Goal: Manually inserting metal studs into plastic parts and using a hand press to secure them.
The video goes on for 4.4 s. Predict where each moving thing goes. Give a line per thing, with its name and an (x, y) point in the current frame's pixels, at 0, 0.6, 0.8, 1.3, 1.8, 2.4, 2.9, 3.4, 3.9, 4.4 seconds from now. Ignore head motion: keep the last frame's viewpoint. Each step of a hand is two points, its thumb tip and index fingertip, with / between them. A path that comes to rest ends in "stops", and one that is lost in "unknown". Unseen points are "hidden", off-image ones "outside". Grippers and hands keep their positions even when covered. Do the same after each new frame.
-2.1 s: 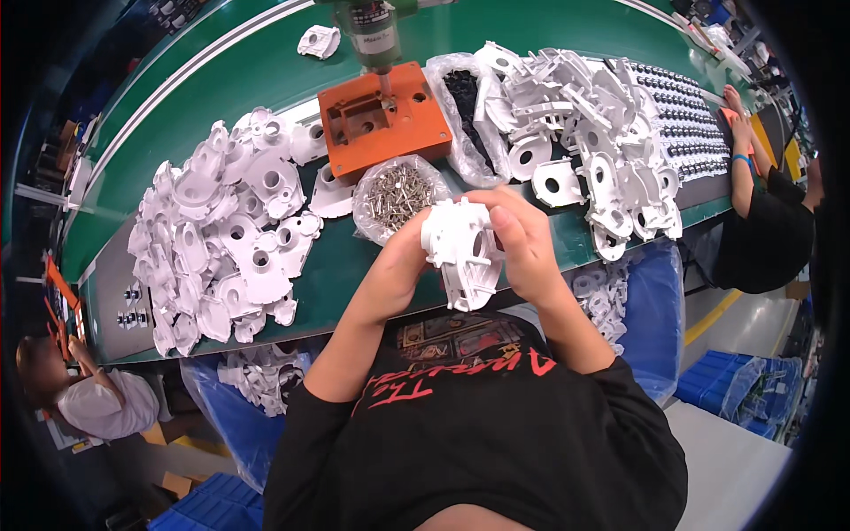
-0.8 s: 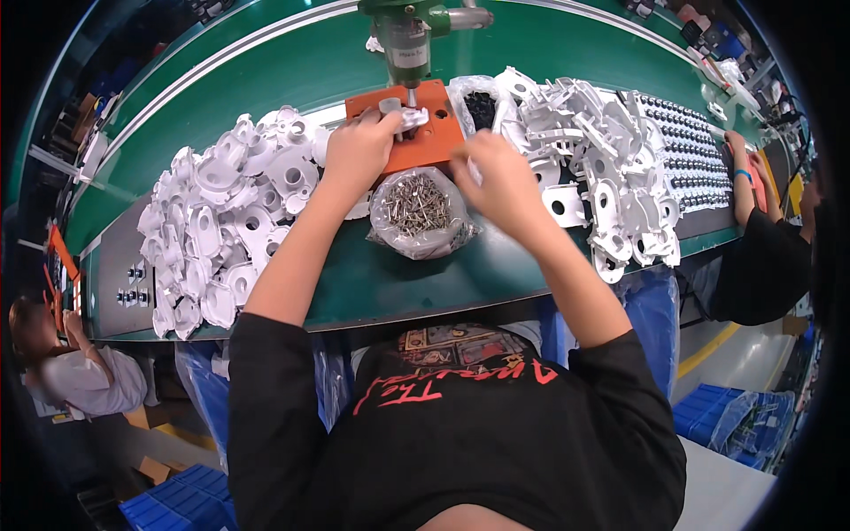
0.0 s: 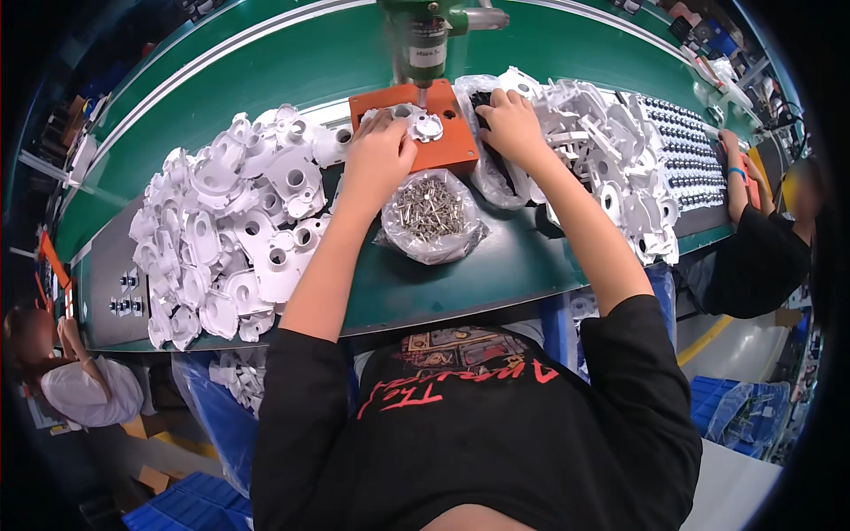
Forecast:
small black plastic cap: hidden (487, 102) (451, 112) (433, 116) (423, 117) stops
right hand: (487, 124)/(484, 112) (499, 113)/(486, 100) (454, 102)/(452, 97) (430, 114)/(435, 100) (436, 198)/(435, 187) (435, 195)/(432, 183) (433, 198)/(430, 185) (431, 197)/(433, 189) (440, 177)/(448, 175) (430, 188)/(438, 177)

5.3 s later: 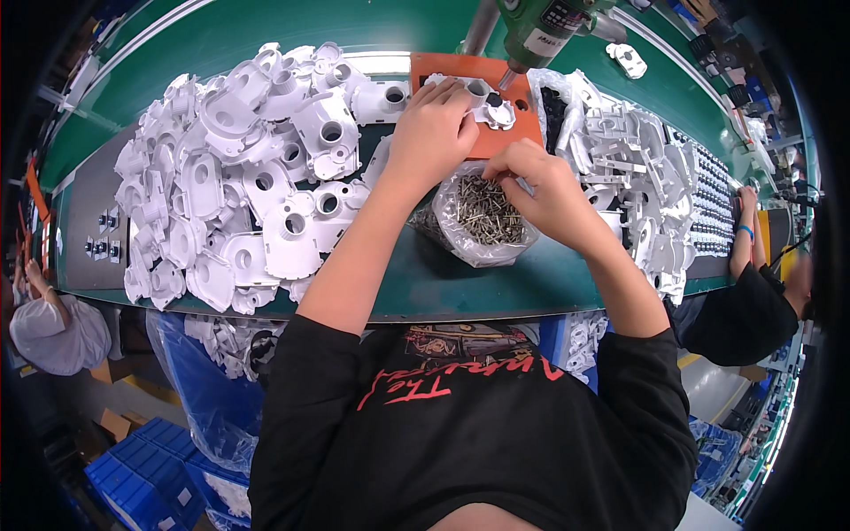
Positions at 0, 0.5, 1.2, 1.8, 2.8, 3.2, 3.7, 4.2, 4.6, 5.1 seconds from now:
metal stud: hidden hidden (494, 164) (488, 170) (492, 160) (494, 157) (496, 161) (499, 92) stops
right hand: (507, 179)/(494, 172) (511, 175)/(495, 168) (505, 171)/(496, 161) (499, 177)/(496, 169) (499, 169)/(499, 162) (503, 161)/(503, 154) (504, 165)/(508, 161) (506, 93)/(509, 94) stops

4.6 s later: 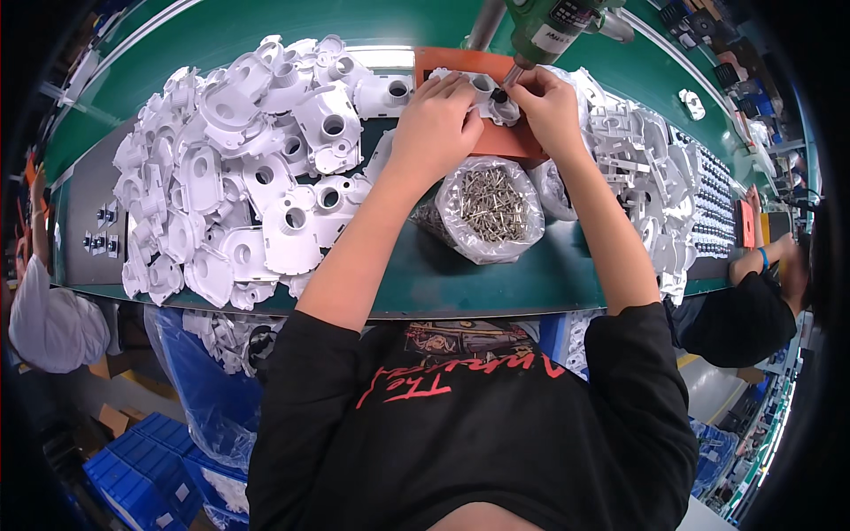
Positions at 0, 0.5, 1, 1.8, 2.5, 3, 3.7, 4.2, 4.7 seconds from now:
white plastic housing: (479, 97) (480, 97) (506, 89) (490, 90) (474, 91) (513, 86) (537, 106) outside outside
hand press lever with red knob: (618, 25) (618, 25) (618, 25) (618, 25) outside (655, 106) outside (620, 33) (620, 33)
white plastic housing: (332, 130) (332, 130) (332, 130) (332, 130) (332, 130) (332, 130) (339, 133) (345, 135) (475, 171)
left hand: (472, 111)/(469, 96) (473, 110)/(469, 95) (468, 112)/(464, 98) (466, 112)/(461, 101) (472, 114)/(469, 100) (466, 119)/(461, 94) (464, 74)/(447, 42) (337, 121)/(328, 94) (406, 115)/(408, 114)
right hand: (506, 85)/(511, 84) (506, 85)/(511, 84) (500, 92)/(506, 89) (625, 76)/(618, 60) outside (579, 185)/(620, 183) outside (591, 230)/(608, 209) (611, 224)/(615, 205)

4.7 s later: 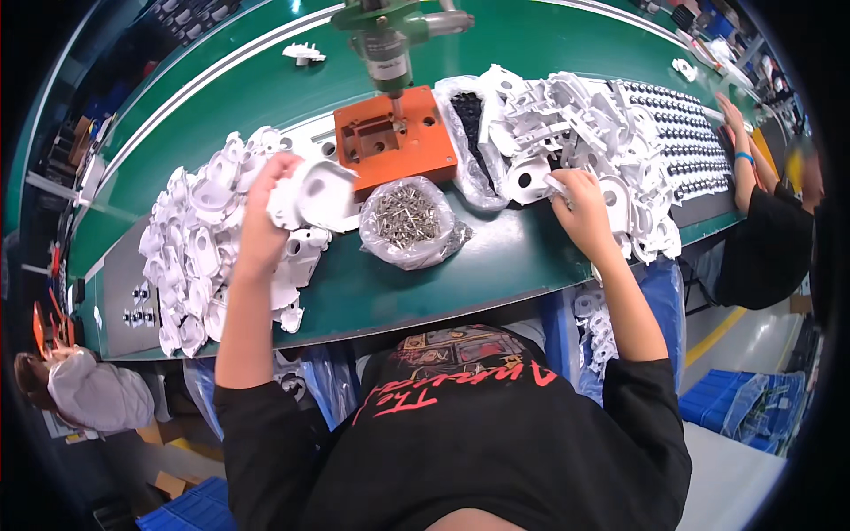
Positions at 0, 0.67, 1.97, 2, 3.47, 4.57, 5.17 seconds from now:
white plastic housing: (316, 196) (445, 238) (360, 151) (363, 149) (370, 134) hidden (367, 135)
white plastic cover plate with hole: (560, 189) (474, 254) (372, 152) (375, 151) hidden hidden hidden
small black plastic cap: hidden hidden hidden hidden (471, 116) (411, 126) (411, 124)
left hand: (305, 173)/(310, 171) (452, 199)/(457, 207) (358, 166)/(350, 156) (357, 162)/(350, 151) (380, 151)/(376, 145) unknown
right hand: (557, 196)/(552, 176) (489, 249)/(459, 185) (433, 188)/(427, 162) (432, 182)/(427, 161) (477, 133)/(471, 119) (401, 118)/(409, 119) (402, 117)/(408, 112)

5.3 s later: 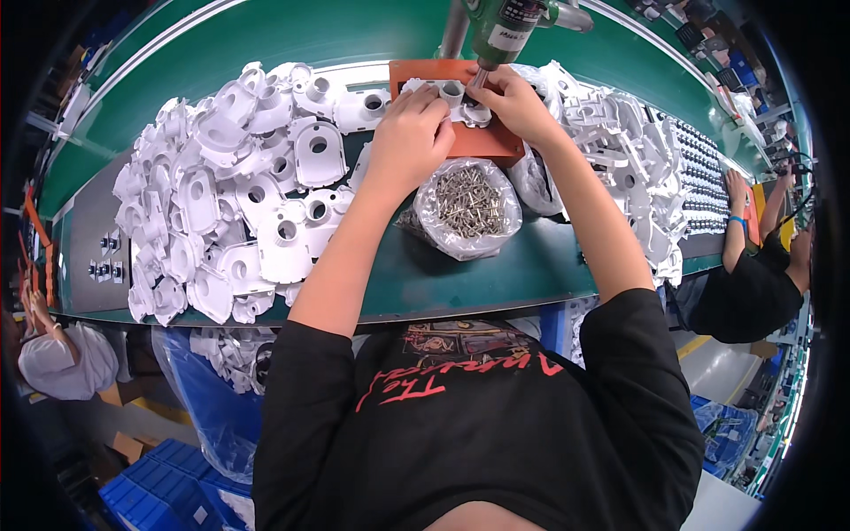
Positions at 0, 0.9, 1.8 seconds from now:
right hand: (468, 88)/(473, 83) (494, 207)/(493, 201) (498, 201)/(504, 193)

